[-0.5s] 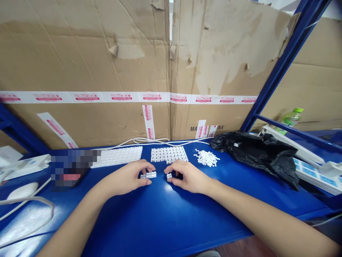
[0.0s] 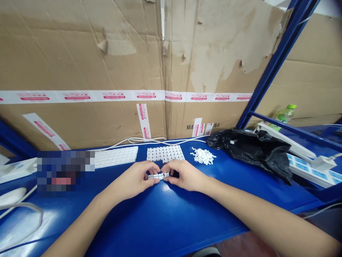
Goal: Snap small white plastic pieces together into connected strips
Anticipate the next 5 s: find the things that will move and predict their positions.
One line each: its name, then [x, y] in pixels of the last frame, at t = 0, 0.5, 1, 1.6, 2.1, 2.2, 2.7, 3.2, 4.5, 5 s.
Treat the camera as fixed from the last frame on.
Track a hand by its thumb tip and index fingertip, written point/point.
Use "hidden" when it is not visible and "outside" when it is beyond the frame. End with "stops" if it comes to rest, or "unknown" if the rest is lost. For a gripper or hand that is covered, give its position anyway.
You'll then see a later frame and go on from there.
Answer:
small white plastic block: hidden hidden hidden [163, 161] [158, 166] [158, 166] [150, 171] [150, 171] [162, 163] [166, 165]
left hand: [161, 179]/[161, 176] [161, 179]/[162, 177] [161, 179]/[162, 177] [153, 171]/[166, 160] [148, 168]/[161, 165] [145, 168]/[162, 165] [143, 168]/[154, 171] [147, 169]/[154, 171] [164, 167]/[163, 162] [166, 170]/[164, 165]
right hand: [166, 181]/[161, 175] [167, 181]/[163, 175] [167, 181]/[163, 175] [180, 155]/[172, 153] [195, 145]/[192, 144] [194, 147]/[191, 147] [193, 152]/[189, 153] [194, 150]/[189, 151] [173, 161]/[171, 161] [173, 164]/[171, 166]

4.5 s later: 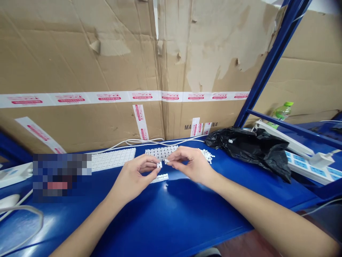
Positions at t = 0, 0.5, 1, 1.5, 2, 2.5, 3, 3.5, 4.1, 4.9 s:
small white plastic block: [159, 165] [163, 167] [163, 168] [162, 165] [159, 165] [161, 165] [161, 165] [162, 167] [162, 168] [166, 166]
left hand: [161, 168]/[161, 164] [163, 171]/[161, 166] [161, 171]/[163, 169] [161, 170]/[161, 168] [159, 168]/[159, 163] [161, 168]/[162, 163] [163, 169]/[162, 161] [165, 172]/[162, 158] [166, 171]/[162, 159] [160, 169]/[161, 147]
right hand: [170, 163]/[168, 162] [170, 166]/[169, 167] [168, 167]/[164, 166] [169, 166]/[164, 164] [189, 149]/[188, 147] [186, 151]/[183, 151] [170, 166]/[167, 167] [167, 167]/[166, 169] [169, 168]/[164, 171] [166, 172]/[163, 159]

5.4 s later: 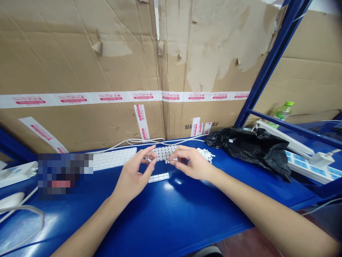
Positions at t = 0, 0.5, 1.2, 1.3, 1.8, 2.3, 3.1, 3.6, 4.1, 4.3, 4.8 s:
small white plastic block: [168, 161] [175, 175] [172, 174] [171, 174] [171, 173] [171, 173] hidden hidden hidden hidden hidden
left hand: [156, 161]/[156, 147] [158, 166]/[162, 162] [159, 181]/[162, 173] [159, 180]/[162, 175] [160, 178]/[160, 179] [159, 178]/[159, 179] [159, 166]/[158, 171] [157, 167]/[164, 161] [155, 167]/[162, 162] [157, 166]/[163, 159] [160, 170]/[165, 158]
right hand: [173, 163]/[169, 163] [174, 175]/[174, 176] [172, 180]/[165, 172] [171, 180]/[165, 173] [168, 180]/[164, 176] [167, 180]/[164, 175] [177, 164]/[164, 161] [176, 164]/[162, 164] [174, 165]/[163, 165] [173, 165]/[163, 162] [173, 165]/[162, 160]

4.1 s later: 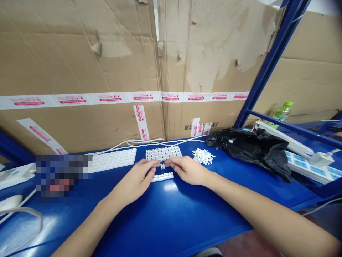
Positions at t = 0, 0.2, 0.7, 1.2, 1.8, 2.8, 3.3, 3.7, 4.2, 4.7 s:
right hand: [174, 166]/[163, 166] [173, 166]/[163, 163] [173, 166]/[162, 161] [173, 166]/[159, 160] [180, 151]/[175, 144] [189, 157]/[190, 146] [188, 148]/[188, 140] [212, 154]/[206, 145] [213, 149]/[208, 152] [164, 163]/[167, 159]

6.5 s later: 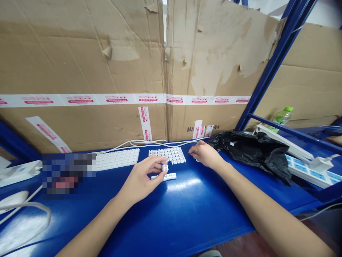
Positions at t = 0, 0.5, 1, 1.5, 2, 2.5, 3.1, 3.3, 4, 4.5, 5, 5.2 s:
small white plastic block: [165, 168] [166, 169] [167, 168] [164, 170] [167, 174] [166, 175] [167, 174] [169, 175] [181, 172] [180, 173] stops
tiny white plastic insert: hidden [182, 156] [174, 172] [173, 172] [170, 174] hidden hidden hidden hidden hidden hidden hidden
left hand: [167, 171]/[169, 162] [168, 172]/[170, 163] [169, 173]/[170, 164] [170, 173]/[166, 170] [165, 175]/[168, 172] [165, 174]/[169, 175] [168, 173]/[169, 174] [172, 178]/[173, 171] [160, 165]/[162, 167] [160, 176]/[163, 171] [164, 180]/[167, 176] [163, 178]/[167, 179]
right hand: [193, 153]/[189, 155] [182, 157]/[183, 156] [175, 170]/[177, 168] [174, 172]/[178, 168] [173, 178]/[178, 174] [174, 178]/[178, 174] [170, 177]/[174, 171] [170, 178]/[172, 170] [180, 171]/[180, 172] [178, 181]/[174, 174] [174, 180]/[171, 177] [173, 181]/[169, 177]

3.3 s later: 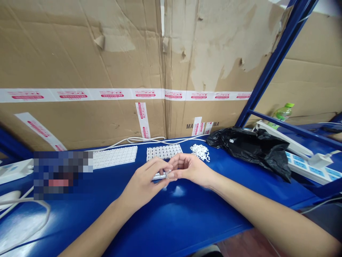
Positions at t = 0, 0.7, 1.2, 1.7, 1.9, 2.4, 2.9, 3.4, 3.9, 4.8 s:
small white plastic block: [167, 173] [180, 169] [179, 171] [177, 172] [177, 172] [176, 172] hidden hidden hidden hidden
small white plastic block: hidden hidden hidden hidden hidden hidden [174, 160] [169, 163] stops
left hand: [171, 176]/[172, 169] [158, 163]/[160, 165] [158, 174]/[162, 169] [162, 178]/[166, 174] [162, 176]/[165, 177] [161, 175]/[163, 176] [159, 164]/[159, 164] [152, 170]/[163, 166] [155, 172]/[166, 169] [156, 167]/[167, 165]
right hand: [168, 176]/[170, 168] [179, 169]/[179, 169] [177, 179]/[172, 171] [173, 178]/[170, 175] [172, 179]/[168, 175] [171, 178]/[167, 175] [181, 159]/[170, 157] [180, 162]/[167, 160] [182, 165]/[170, 168] [172, 170]/[166, 166]

